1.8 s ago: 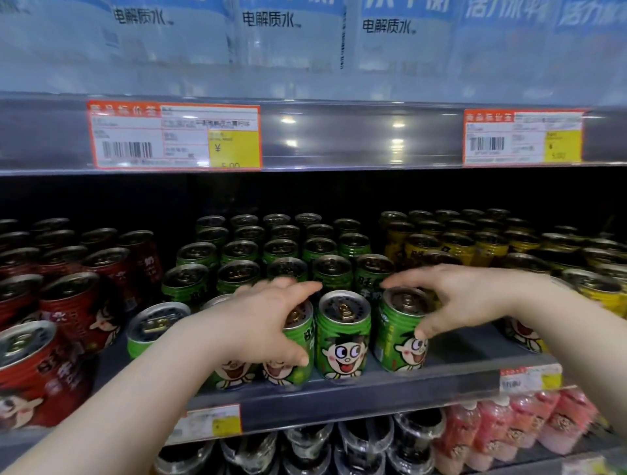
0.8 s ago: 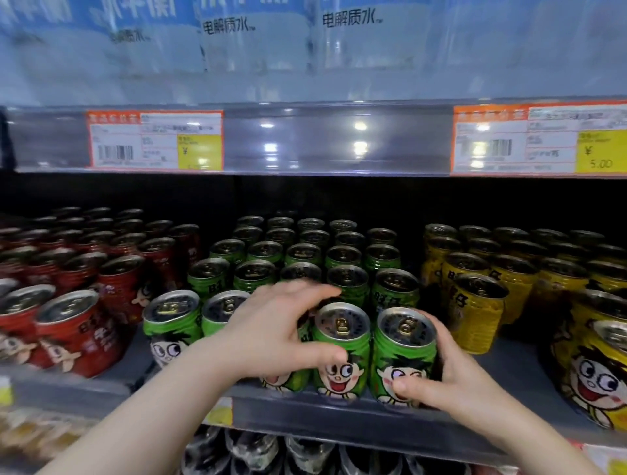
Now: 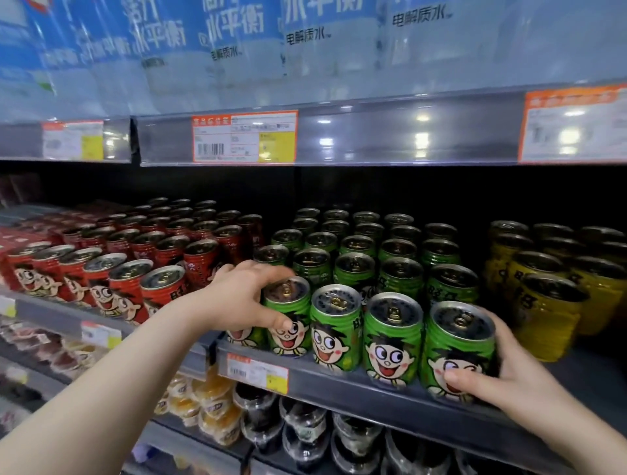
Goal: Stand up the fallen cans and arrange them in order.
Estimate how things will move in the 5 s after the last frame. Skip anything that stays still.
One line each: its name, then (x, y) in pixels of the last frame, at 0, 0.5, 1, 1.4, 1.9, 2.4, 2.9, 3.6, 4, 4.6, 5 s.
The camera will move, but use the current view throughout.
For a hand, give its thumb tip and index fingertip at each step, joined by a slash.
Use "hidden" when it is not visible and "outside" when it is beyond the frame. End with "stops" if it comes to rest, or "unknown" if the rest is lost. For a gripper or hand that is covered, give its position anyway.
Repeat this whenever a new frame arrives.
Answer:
green cartoon-face can: (245, 331) (242, 308) (248, 311) (245, 302) (245, 302) (245, 302) (245, 302) hidden hidden hidden hidden
green cartoon-face can: (458, 351) (445, 351) (446, 352) (452, 353) (453, 335) stops
yellow cartoon-face can: outside outside outside outside outside outside outside (590, 368) (574, 370) (566, 373) (566, 373)
yellow cartoon-face can: (548, 316) (548, 316) (548, 316) (548, 316) (548, 316) (545, 319) (569, 322) (585, 303) (585, 303) (573, 304) (566, 303)
left hand: (292, 321)/(298, 266) (262, 297)/(258, 255) (261, 326)/(267, 257) (313, 323)/(319, 268) (508, 352)/(487, 283) (582, 325)/(533, 262) (570, 287)/(546, 266) outside/(597, 301) (619, 384)/(586, 298) (613, 291)/(577, 266) (589, 299)/(570, 281)
right hand: (454, 407)/(451, 306) (445, 406)/(451, 306) (431, 385)/(446, 313) (435, 374)/(448, 313) (572, 376)/(553, 311) outside outside outside outside outside outside/(611, 270)

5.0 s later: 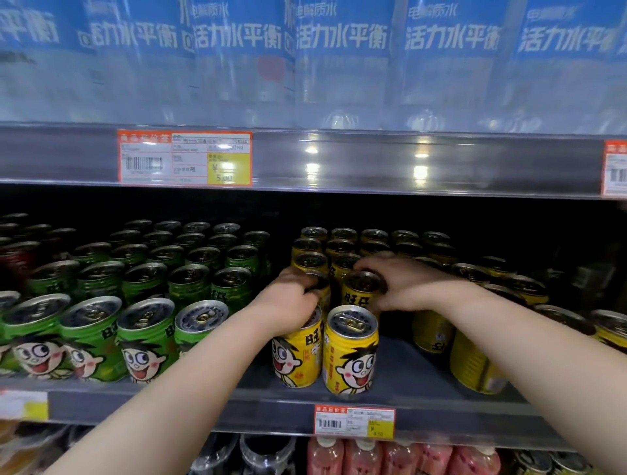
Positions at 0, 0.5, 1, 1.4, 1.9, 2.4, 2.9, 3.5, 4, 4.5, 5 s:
yellow cartoon-face can: (480, 355) (480, 355) (480, 355) (480, 355) (480, 355) (480, 355) (480, 355) (418, 357) (405, 356) (403, 352) (402, 357)
yellow cartoon-face can: (432, 326) (434, 317) (393, 309) (399, 307) (408, 290) (401, 312) (397, 309) (399, 293) stops
left hand: (319, 287)/(320, 274) (322, 277)/(322, 269) (322, 287)/(318, 273) (322, 287)/(319, 274) (322, 287)/(318, 274) (321, 288)/(319, 275) (318, 283)/(318, 276) (363, 352)/(360, 294) (340, 283)/(330, 279) (322, 349)/(314, 291) (340, 357)/(348, 296)
right hand: (362, 306)/(347, 263) (429, 312)/(424, 277) (388, 308)/(381, 267) (388, 317)/(404, 273) (409, 310)/(402, 257) (395, 311)/(383, 266) (413, 313)/(418, 282) (385, 339)/(387, 299) (399, 358)/(379, 298) (390, 357)/(383, 293) (376, 362)/(355, 296)

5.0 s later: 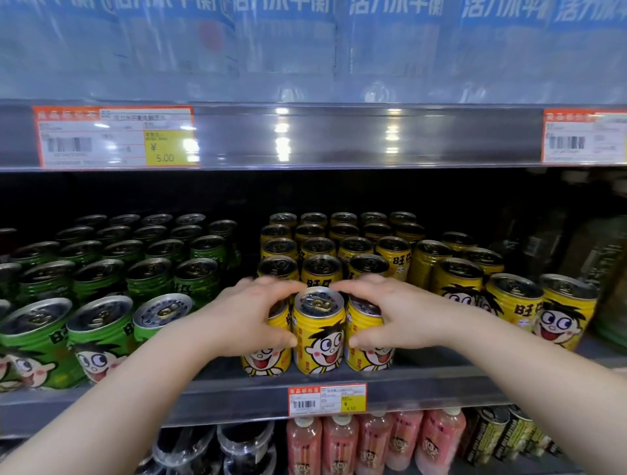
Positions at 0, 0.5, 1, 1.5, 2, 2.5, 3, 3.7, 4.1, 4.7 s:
yellow cartoon-face can: (266, 338) (261, 325) stops
yellow cartoon-face can: (510, 309) (510, 309) (510, 309) (510, 309) (510, 309) (510, 309) (510, 309) (506, 314) (434, 322) (419, 327)
yellow cartoon-face can: (457, 284) (458, 292) (422, 285) (423, 277) stops
yellow cartoon-face can: (484, 264) (484, 264) (484, 264) (484, 264) (484, 264) (484, 264) (485, 279) (463, 275) stops
left hand: (309, 339)/(316, 278) (398, 293)/(376, 250) (401, 297)/(371, 259) (402, 295)/(372, 258) (400, 296)/(373, 259) (399, 296)/(372, 259) (401, 295)/(373, 259) (394, 287)/(369, 259) (394, 288)/(367, 259) (414, 289)/(398, 258)
right hand: (345, 340)/(323, 278) (436, 286)/(442, 252) (404, 284)/(390, 252) (453, 228)/(449, 219) (428, 268)/(423, 241) (425, 255)/(428, 237) (457, 266)/(469, 258) (489, 310)/(485, 269) (442, 325)/(409, 266) (542, 317)/(531, 267)

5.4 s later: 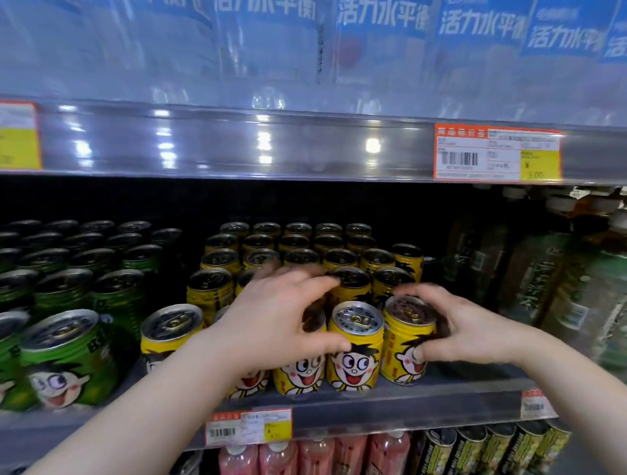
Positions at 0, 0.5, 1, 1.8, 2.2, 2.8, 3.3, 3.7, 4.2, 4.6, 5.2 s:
yellow cartoon-face can: (172, 343) (179, 353) (181, 351) (190, 350) (187, 350) (181, 349) (181, 349) (181, 349) (181, 349) (181, 349) (189, 360)
yellow cartoon-face can: (243, 362) (243, 362) (243, 362) (243, 362) (245, 353) (245, 356) (247, 340) stops
yellow cartoon-face can: (408, 339) (415, 339) (415, 339) (411, 352) (409, 359) (417, 341) stops
yellow cartoon-face can: (408, 262) (408, 262) (408, 262) (408, 262) (408, 262) (408, 262) (408, 262) (407, 269) (476, 338) (483, 347) (494, 359)
left hand: (358, 344)/(344, 270) (236, 371)/(174, 289) (222, 359)/(180, 296) (221, 347)/(183, 277) (250, 355)/(259, 291) (277, 349)/(269, 272) (377, 343)/(370, 286) (374, 343)/(369, 287) (372, 341)/(371, 286) (373, 342)/(372, 287) (263, 305)/(250, 290)
right hand: (408, 361)/(390, 291) (415, 365)/(409, 303) (398, 351)/(407, 297) (348, 373)/(343, 293) (328, 354)/(323, 283) (396, 327)/(387, 280) (417, 276)/(411, 272) (395, 276)/(395, 244) (480, 347)/(429, 294) (470, 357)/(420, 292) (444, 362)/(393, 286)

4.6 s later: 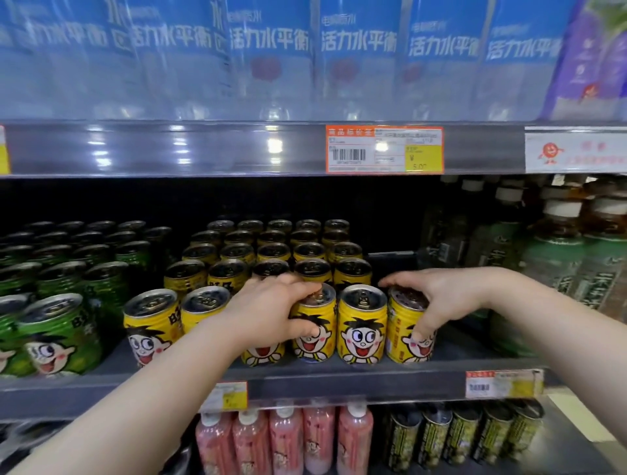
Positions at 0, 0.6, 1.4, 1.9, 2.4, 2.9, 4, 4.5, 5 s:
yellow cartoon-face can: (153, 327) (159, 336) (162, 330) (162, 330) (158, 338) (159, 330) (168, 325) (157, 329) (158, 338)
yellow cartoon-face can: (206, 313) (206, 313) (206, 313) (207, 329) (207, 330) (201, 323) stops
yellow cartoon-face can: (263, 335) (263, 335) (263, 335) (263, 335) (259, 325) (259, 326) (259, 326) (242, 332) (228, 321)
yellow cartoon-face can: (313, 323) (314, 322) (313, 323) (315, 323) (315, 323) (308, 324) (284, 331) stops
yellow cartoon-face can: (411, 325) (405, 332) (359, 349) (359, 349) (359, 349) (359, 349) (386, 339) (363, 358) hidden
left hand: (321, 323)/(326, 274) (212, 286)/(213, 277) (159, 327)/(178, 286) (163, 324)/(180, 282) (211, 322)/(215, 275) (194, 336)/(205, 268) (163, 349)/(165, 270) (123, 329)/(128, 284) outside
right hand: (410, 337)/(374, 279) (383, 341)/(347, 274) (277, 320)/(265, 279) (199, 330)/(196, 282) (249, 328)/(247, 277) (281, 318)/(286, 267) (392, 343)/(379, 271) (224, 333)/(251, 276) (12, 357)/(30, 295)

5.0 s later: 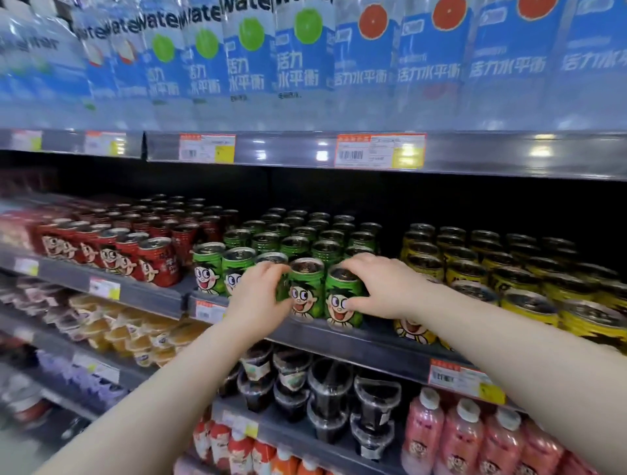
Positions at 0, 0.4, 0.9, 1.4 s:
green cartoon-face can: (271, 274) (271, 274) (271, 274) (236, 269)
green cartoon-face can: (306, 288) (308, 290) (308, 287) (270, 281)
left hand: (294, 296)/(290, 264) (302, 293)/(311, 248) (252, 280)/(259, 231) (243, 282)/(254, 239)
right hand: (339, 302)/(335, 260) (333, 304)/(331, 257) (292, 291)/(298, 248) (250, 281)/(263, 241)

